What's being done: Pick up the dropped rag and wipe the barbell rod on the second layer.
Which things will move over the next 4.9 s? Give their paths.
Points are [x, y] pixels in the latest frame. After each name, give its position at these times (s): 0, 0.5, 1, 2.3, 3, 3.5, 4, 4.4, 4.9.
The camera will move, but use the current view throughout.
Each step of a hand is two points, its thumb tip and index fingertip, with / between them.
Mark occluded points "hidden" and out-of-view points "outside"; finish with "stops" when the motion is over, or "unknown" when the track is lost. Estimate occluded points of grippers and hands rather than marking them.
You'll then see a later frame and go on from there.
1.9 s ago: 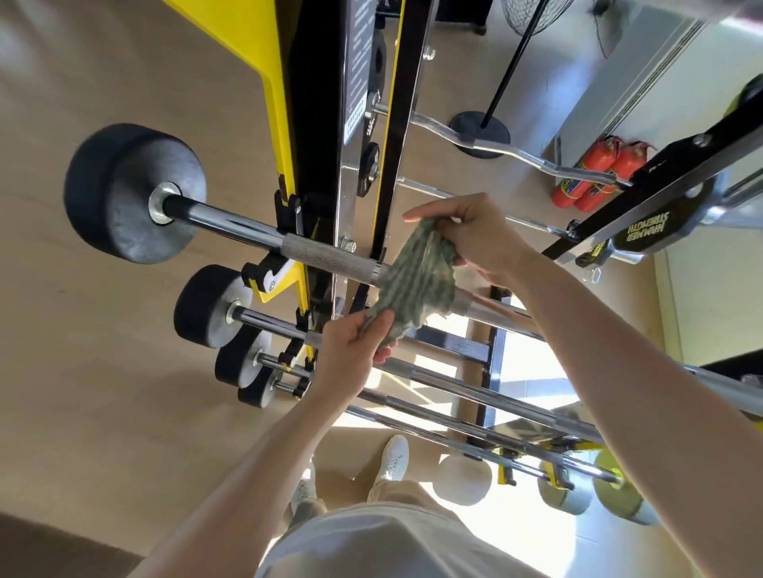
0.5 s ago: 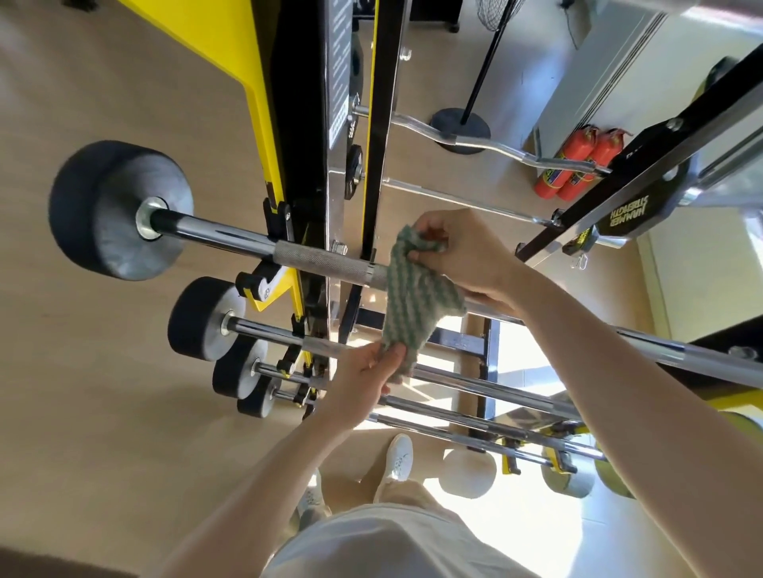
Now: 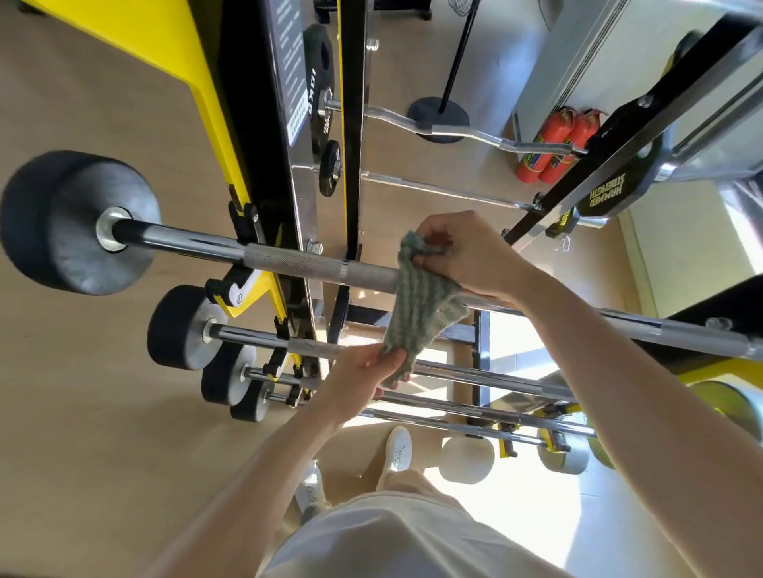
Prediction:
green striped rag: [420, 304] [433, 289] [352, 281] [308, 265] [339, 238] [305, 299] [288, 286] [306, 233] [311, 234]
left hand: [401, 351]/[407, 368] [399, 341]/[406, 355] [323, 333]/[339, 350] [279, 305]/[298, 306] [347, 293]/[337, 273] [284, 312]/[288, 313] [238, 264]/[252, 278] [264, 246]/[254, 252] [291, 235]/[285, 231]
right hand: [416, 261]/[415, 252] [433, 243]/[433, 233] [348, 232]/[348, 220] [334, 232]/[335, 225] [345, 224]/[335, 213] [333, 249]/[335, 240] [317, 246]/[314, 242] [328, 196]/[323, 189] [330, 214]/[328, 203]

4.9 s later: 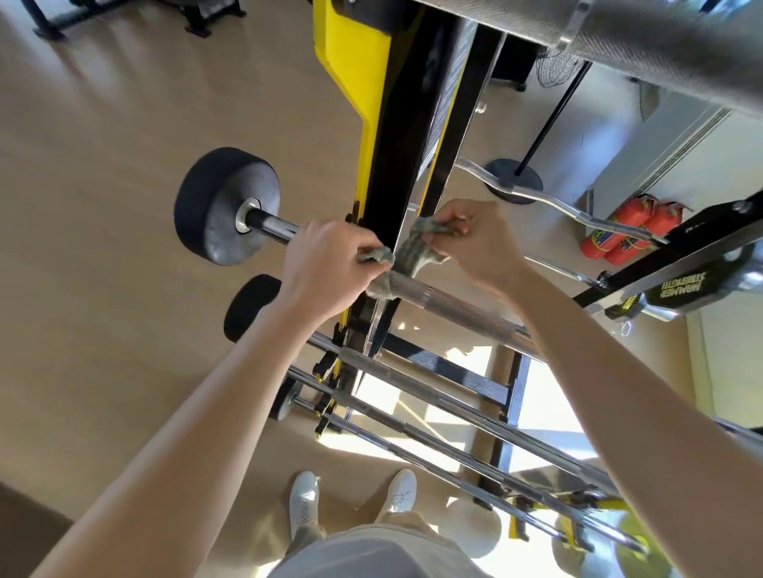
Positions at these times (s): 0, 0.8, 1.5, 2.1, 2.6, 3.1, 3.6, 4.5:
green striped rag: [408, 256] [439, 265] [453, 322] [512, 290] [526, 299] [497, 328] [499, 333] [492, 334]
left hand: [393, 253]/[388, 248] [409, 315]/[399, 312] [452, 313]/[444, 311] [497, 351]/[486, 347] [500, 342]/[492, 336] [491, 299]/[485, 296] [501, 299]/[494, 296] [506, 263]/[506, 263]
right hand: [426, 243]/[428, 233] [454, 223]/[453, 214] [452, 281]/[448, 272] [537, 253]/[541, 243] [535, 269]/[541, 258] [503, 353]/[498, 354] [491, 370]/[488, 363] [467, 389]/[474, 383]

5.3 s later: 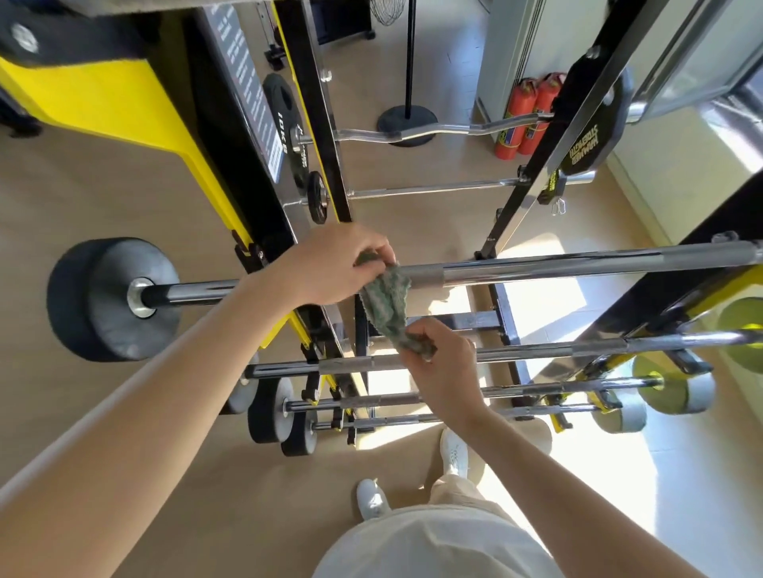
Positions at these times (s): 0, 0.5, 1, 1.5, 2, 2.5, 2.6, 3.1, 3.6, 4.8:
green striped rag: [387, 301] [426, 288] [469, 283] [343, 298] [446, 284] [404, 312] [415, 307] [354, 278] [317, 271] [312, 308]
left hand: [387, 263]/[394, 262] [419, 297]/[410, 264] [453, 290]/[450, 241] [311, 322]/[304, 278] [431, 303]/[416, 248] [411, 329]/[392, 310] [399, 332]/[393, 303] [343, 316]/[338, 271] [309, 333]/[294, 289] [280, 380]/[244, 344]
right hand: [399, 347]/[404, 342] [440, 314]/[442, 313] [498, 306]/[498, 301] [392, 307]/[388, 307] [472, 284]/[471, 273] [404, 321]/[387, 296] [409, 312]/[402, 281] [367, 289]/[357, 260] [308, 300]/[304, 267] [328, 323]/[314, 307]

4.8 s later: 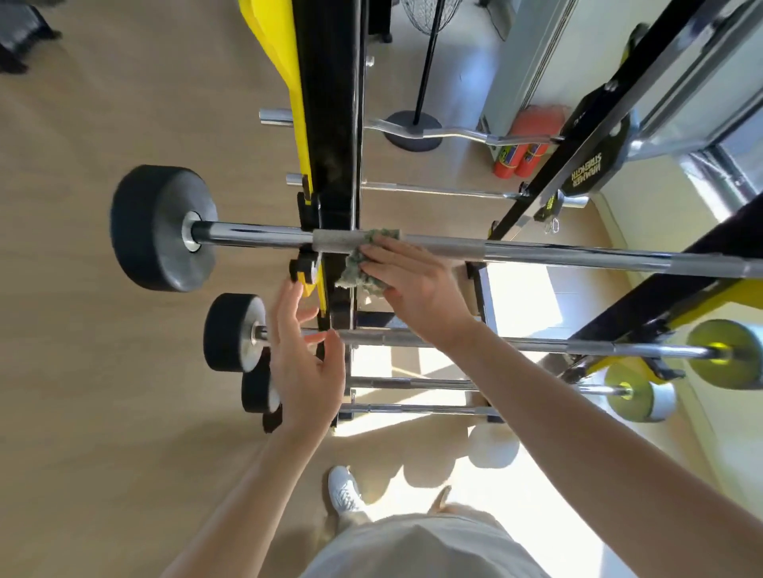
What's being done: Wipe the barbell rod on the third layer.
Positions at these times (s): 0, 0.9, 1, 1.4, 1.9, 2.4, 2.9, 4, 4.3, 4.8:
green striped rag: [364, 262] [578, 406] [577, 415] [525, 356] [503, 338] [445, 336] [536, 344] [490, 346] [509, 346] [562, 344]
left hand: [325, 325]/[298, 285] [575, 403]/[573, 394] [574, 400]/[564, 394] [511, 344]/[508, 342] [504, 367]/[500, 335] [445, 360]/[440, 329] [521, 353]/[522, 346] [484, 353]/[477, 340] [518, 357]/[498, 347] [557, 345]/[561, 347]
right hand: [376, 279]/[365, 261] [567, 380]/[587, 388] [567, 377]/[575, 376] [547, 339]/[538, 331] [512, 359]/[508, 336] [449, 347]/[456, 343] [552, 356]/[540, 339] [498, 351]/[495, 335] [525, 360]/[518, 332] [552, 351]/[546, 344]

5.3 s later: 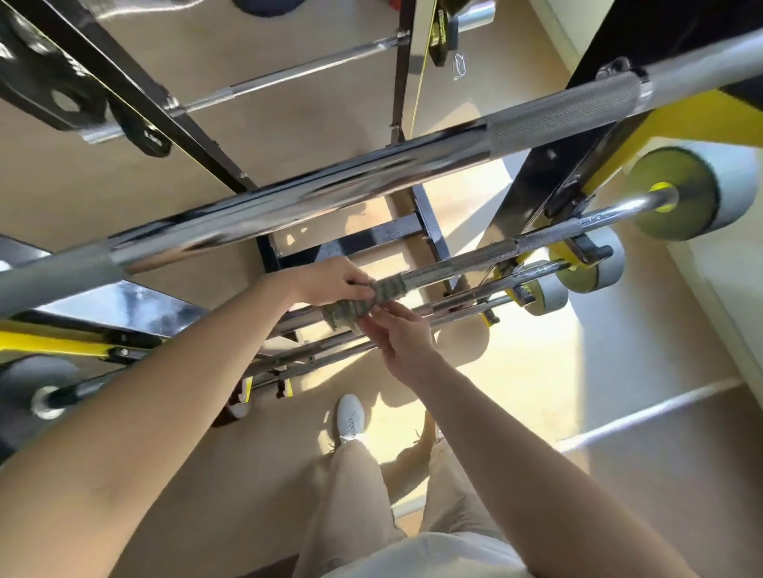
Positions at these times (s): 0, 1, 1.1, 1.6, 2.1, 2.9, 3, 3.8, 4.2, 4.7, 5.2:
green striped rag: [364, 300] [472, 261] [484, 256] [472, 261] [549, 234] [601, 227] [608, 229] [652, 195] [598, 213] [577, 220] [516, 250]
left hand: [374, 293]/[375, 301] [459, 264]/[462, 263] [471, 259]/[472, 259] [458, 263]/[453, 261] [537, 239]/[534, 230] [573, 245]/[604, 208] [560, 231]/[593, 201] [526, 241]/[507, 244] [529, 241]/[503, 247] [500, 257]/[508, 239] [499, 256]/[505, 266]
right hand: [368, 316]/[369, 304] [453, 280]/[459, 266] [469, 274]/[473, 261] [457, 279]/[451, 270] [544, 248]/[549, 237] [576, 248]/[586, 228] [616, 249]/[627, 220] [660, 204]/[658, 192] [581, 229]/[571, 227] [582, 233]/[586, 211] [523, 267]/[532, 251]

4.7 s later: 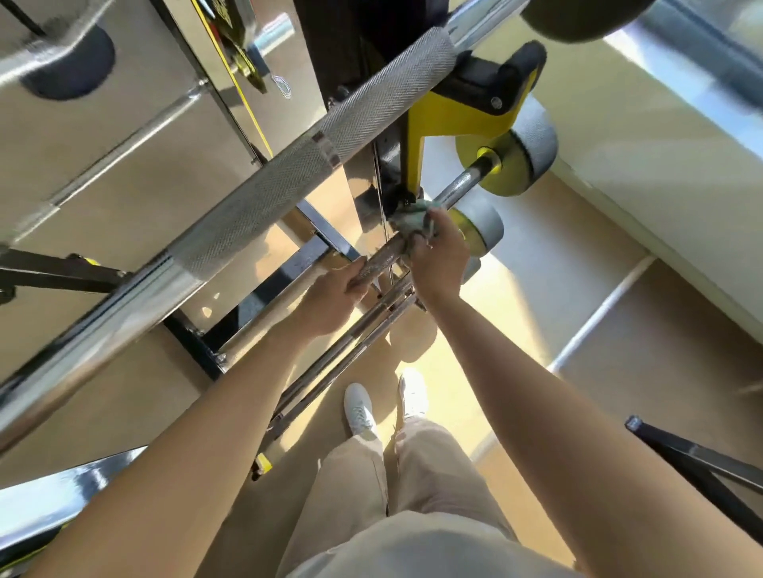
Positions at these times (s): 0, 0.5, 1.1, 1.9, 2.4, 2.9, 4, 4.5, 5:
green striped rag: [412, 223] [374, 271] [377, 279] [404, 262] [371, 275] [346, 279] [353, 294] [340, 304] [357, 272]
left hand: [365, 282]/[369, 258] [362, 283]/[372, 289] [369, 280]/[362, 283] [374, 283]/[380, 260] [343, 257]/[336, 260] [322, 244]/[317, 247] [327, 283]/[327, 275] [319, 283]/[318, 276] [334, 249]/[326, 240]
right hand: [422, 233]/[416, 211] [387, 285]/[389, 265] [387, 274]/[365, 273] [405, 249]/[398, 249] [401, 279]/[401, 272] [366, 312]/[376, 316] [381, 327]/[384, 337] [375, 331]/[376, 337] [395, 298]/[393, 305]

